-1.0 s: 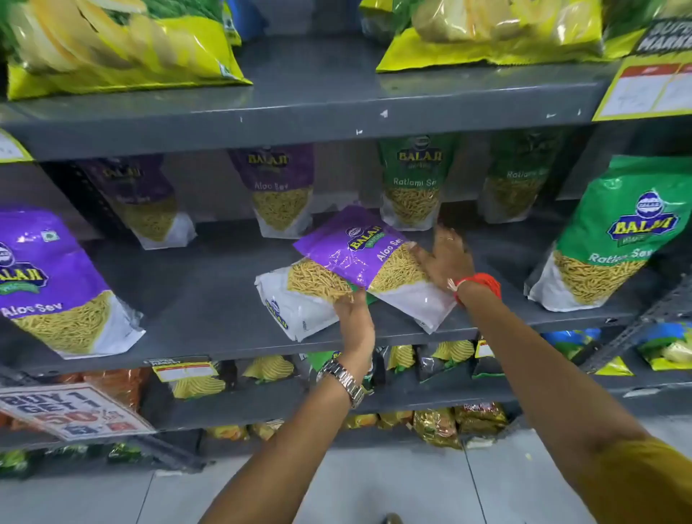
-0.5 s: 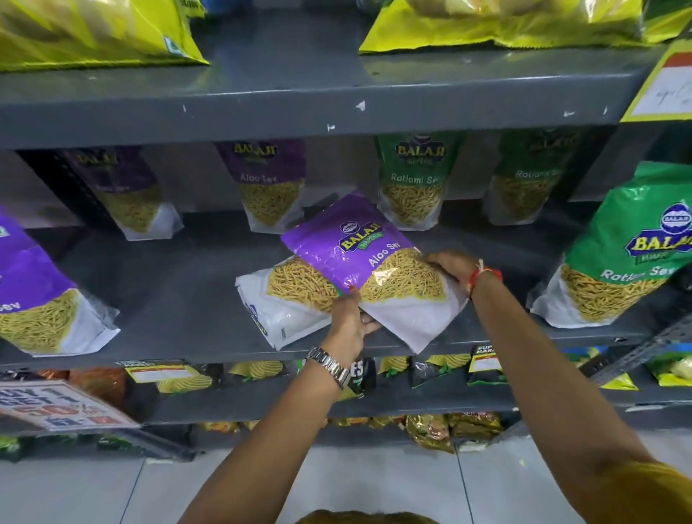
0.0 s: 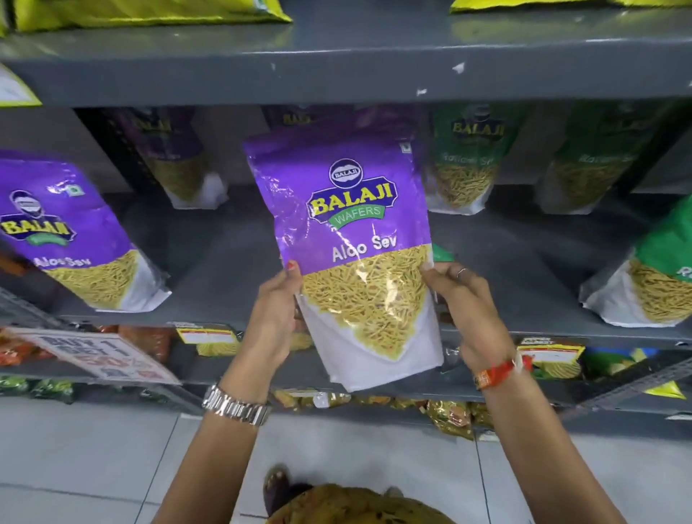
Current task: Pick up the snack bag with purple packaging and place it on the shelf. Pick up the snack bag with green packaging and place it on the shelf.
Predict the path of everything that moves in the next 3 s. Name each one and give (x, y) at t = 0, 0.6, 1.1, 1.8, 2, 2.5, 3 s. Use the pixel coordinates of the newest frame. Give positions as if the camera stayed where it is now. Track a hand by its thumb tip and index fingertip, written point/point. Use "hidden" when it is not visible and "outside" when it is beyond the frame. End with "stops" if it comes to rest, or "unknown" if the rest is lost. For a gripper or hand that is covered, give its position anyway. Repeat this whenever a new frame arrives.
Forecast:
purple Aloo Sev snack bag: (351, 254) (222, 205) (207, 199) stops
green Ratlami Sev snack bag: (441, 257) (441, 257) (335, 254) (370, 247) (402, 235) (478, 208) (490, 215)
left hand: (297, 260)/(316, 270) (169, 206)/(179, 208) (235, 234)/(229, 216) (366, 275)/(358, 268) (385, 295)/(381, 271) (466, 264)/(444, 234) (380, 274)/(363, 253)
right hand: (422, 270)/(422, 281) (265, 227)/(264, 223) (334, 264)/(365, 253) (380, 284)/(398, 285) (423, 288)/(442, 276) (500, 257)/(515, 238) (434, 295)/(467, 270)

